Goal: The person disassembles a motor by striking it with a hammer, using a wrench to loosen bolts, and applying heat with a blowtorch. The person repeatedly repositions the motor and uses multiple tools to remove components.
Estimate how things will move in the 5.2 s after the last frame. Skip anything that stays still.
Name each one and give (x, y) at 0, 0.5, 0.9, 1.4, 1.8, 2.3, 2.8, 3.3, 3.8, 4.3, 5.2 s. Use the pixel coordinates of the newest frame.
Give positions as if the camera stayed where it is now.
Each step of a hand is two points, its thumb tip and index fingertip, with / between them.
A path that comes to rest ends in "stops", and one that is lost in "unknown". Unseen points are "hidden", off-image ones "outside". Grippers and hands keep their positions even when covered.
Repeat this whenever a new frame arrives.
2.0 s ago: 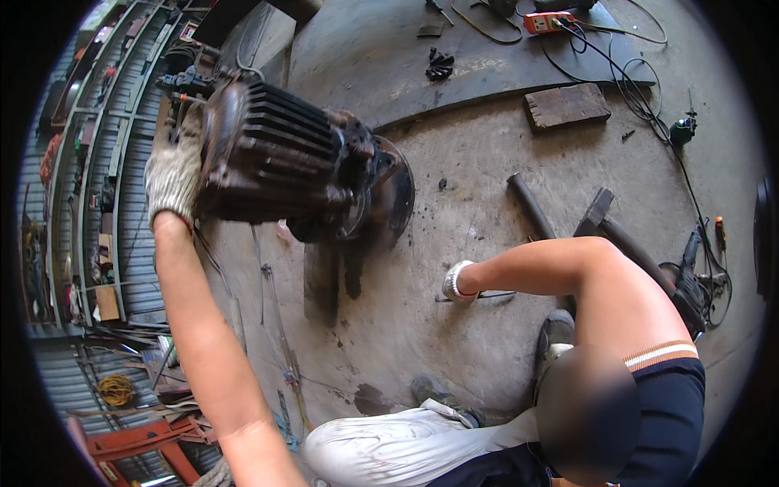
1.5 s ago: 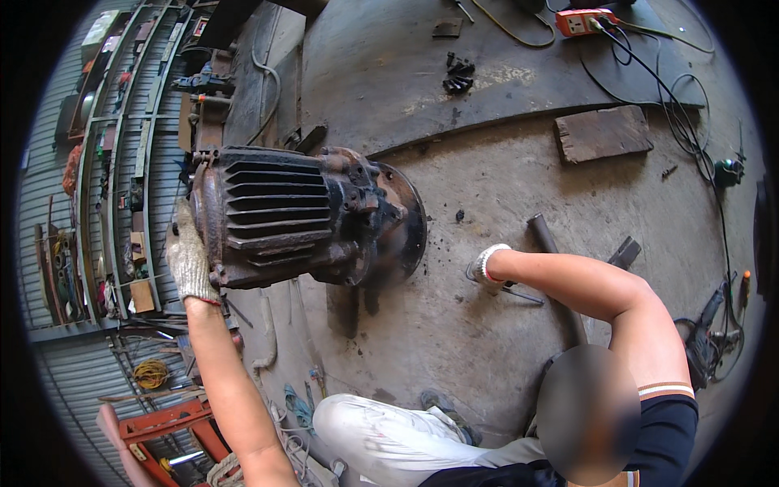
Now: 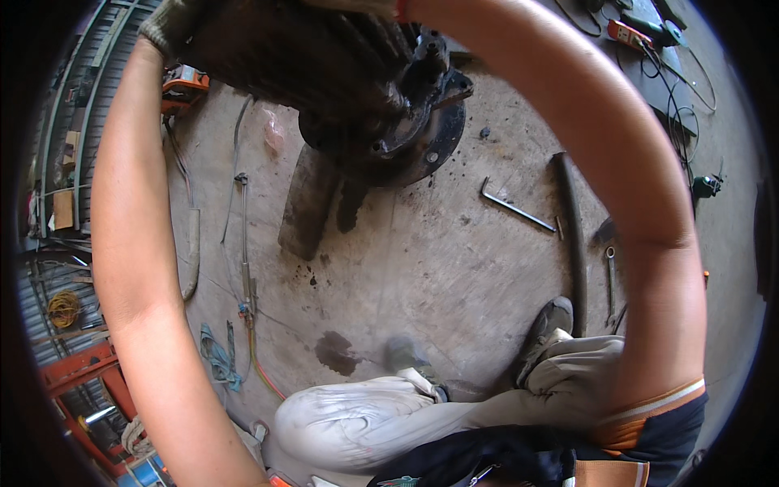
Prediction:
rusty finned electric motor: (335, 73) (333, 81) (331, 88) (315, 83) (316, 81) (307, 90) (312, 77) (313, 78) (317, 71) (316, 68) (310, 77)
hammer with red-tipped handle: (606, 231) (606, 231) (606, 231) (606, 231) (606, 231) (606, 231) (606, 231) (606, 231) (629, 234) (515, 101) (495, 102)

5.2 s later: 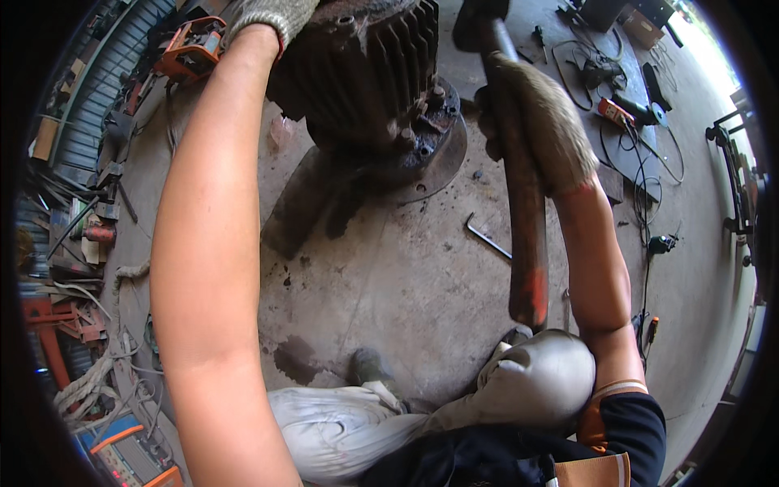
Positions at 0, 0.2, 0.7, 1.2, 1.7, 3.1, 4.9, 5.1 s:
hammer with red-tipped handle: (516, 146) (506, 137) (482, 161) (511, 146) (508, 166) (442, 216) (577, 254) (577, 256)
right hand: (501, 67)/(492, 87) (502, 65)/(490, 85) (469, 75)/(469, 98) (495, 69)/(486, 94) (505, 110)/(485, 120) (453, 165)/(438, 174) (568, 263)/(582, 260) (568, 266)/(582, 261)

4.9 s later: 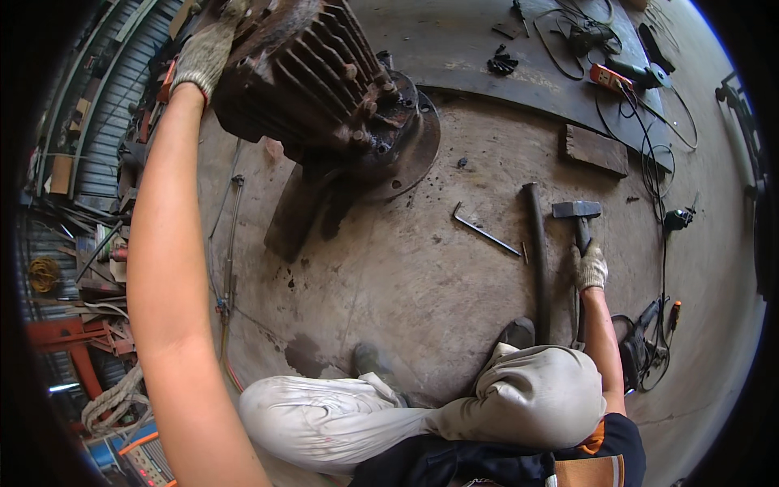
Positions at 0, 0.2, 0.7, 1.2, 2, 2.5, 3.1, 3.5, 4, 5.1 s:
rusty finned electric motor: (316, 91) (315, 85) (316, 90) (320, 98) (320, 98) (320, 98) (320, 98) (335, 90) stops
silver combination wrench: (576, 310) (576, 310) (576, 310) (576, 310) (574, 307) (573, 304) (444, 229) (296, 200) (289, 184) (358, 235)
left hand: (226, 19)/(220, 17) (229, 12)/(224, 21) (229, 10)/(218, 24) (280, 164)/(272, 150) (313, 210)/(316, 188) (326, 249)/(332, 236) (237, 136)/(221, 117) outside (268, 1)/outside (245, 55)/(257, 3)
right hand: (575, 247)/(591, 243) (575, 251)/(591, 244) (576, 252)/(591, 242) (578, 251)/(594, 239) (541, 260)/(553, 252) (569, 322)/(570, 314) (458, 253)/(460, 251) (294, 182)/(292, 189) (279, 178)/(273, 187) (355, 234)/(356, 239)

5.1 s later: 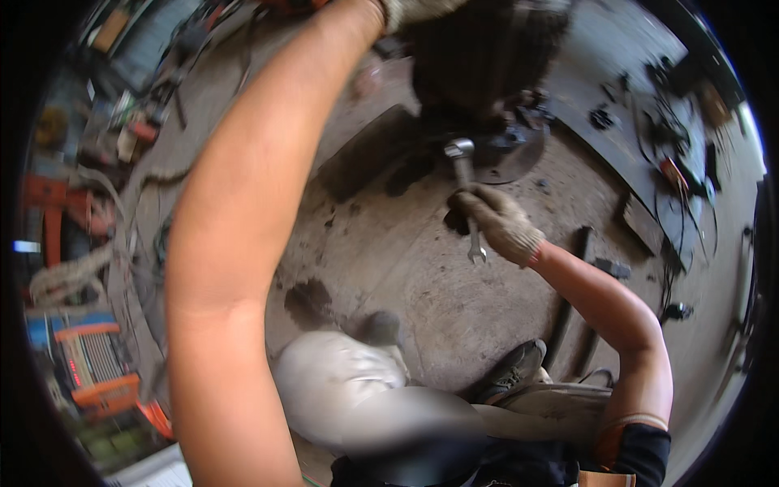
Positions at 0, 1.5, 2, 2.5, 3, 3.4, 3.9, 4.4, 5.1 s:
rusty finned electric motor: (484, 67) (536, 82) (530, 80) (524, 83) (515, 68) (507, 55) (484, 48) (476, 52) (466, 54)
silver combination wrench: (469, 201) (419, 54) (416, 44) (419, 50) (421, 55) (415, 69) (399, 72) (381, 77) (392, 166)
left hand: outside (391, 48)/(392, 50) (394, 38)/(383, 40) (397, 43)/(378, 44) (398, 47)/(378, 48) (402, 53)/(381, 56) (398, 71)/(375, 70) (386, 74)/(367, 70) (392, 166)/(384, 185)
right hand: (463, 199)/(454, 204) (589, 22)/(588, 16) (581, 8)/(578, 1) outside unknown

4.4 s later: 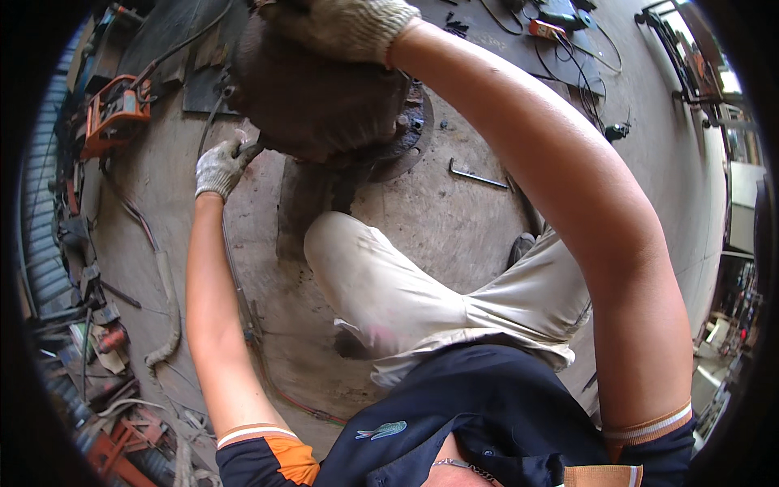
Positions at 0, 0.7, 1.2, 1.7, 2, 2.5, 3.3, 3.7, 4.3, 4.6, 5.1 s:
rusty finned electric motor: (329, 95) (325, 104) (319, 112) (330, 110) (324, 111) (331, 120) (330, 109) (327, 108) (390, 70) (338, 82) (348, 76)
silver combination wrench: (253, 149) (333, 222) (407, 161) (416, 159) (444, 136) (355, 187) (393, 168) (434, 216) (463, 120) (422, 102) (404, 106)
left hand: (257, 147)/(237, 153) (337, 232)/(340, 243) (418, 164)/(424, 177) (424, 154)/(443, 167) (453, 139)/(472, 155) (359, 185)/(383, 199) (375, 157)/(409, 160) (420, 200)/(443, 201) (415, 95)/(359, 82) (302, 7)/(239, 17) (304, 11)/(252, 24)
right hand: (273, 3)/outside (270, 5)/outside (255, 17)/outside (251, 16)/(273, 2) (250, 12)/(273, 0) (259, 9)/outside (257, 0)/outside (241, 13)/outside (460, 152)/(444, 163) (422, 122)/(425, 130) (402, 131)/(403, 144)

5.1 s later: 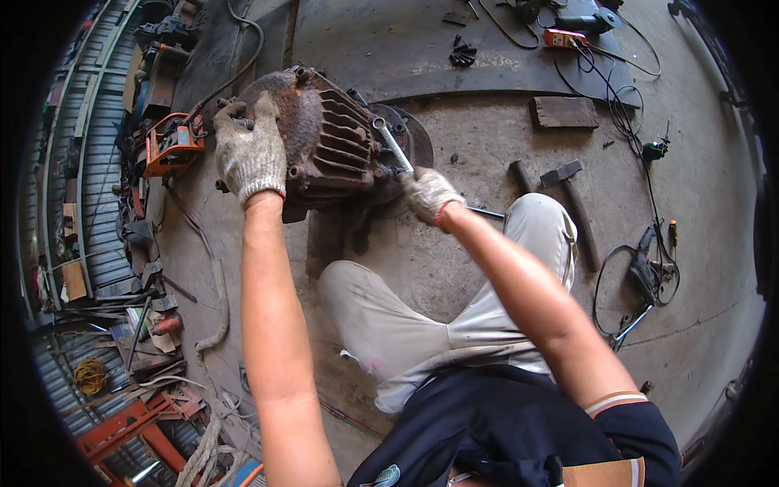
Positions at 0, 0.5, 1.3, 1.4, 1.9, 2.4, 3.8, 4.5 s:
rusty finned electric motor: (323, 140) (325, 141) (323, 135) (327, 140) (344, 134) (340, 124) (309, 146) (348, 97)
silver combination wrench: (397, 151) (403, 149) (441, 248) stops
left hand: (269, 96)/(239, 109) (271, 101)/(243, 110) (248, 101)/(243, 102) (250, 101)/(249, 104) (256, 93)/(255, 94) (255, 96)/(250, 87) (238, 100)/(220, 100) outside
right hand: (399, 174)/(406, 184) (405, 172)/(413, 188) (287, 64)/(292, 57) (287, 66)/(285, 65) (309, 59)/(305, 53) (389, 46)/(379, 43) (523, 216)/(542, 196) (532, 197)/(545, 181)

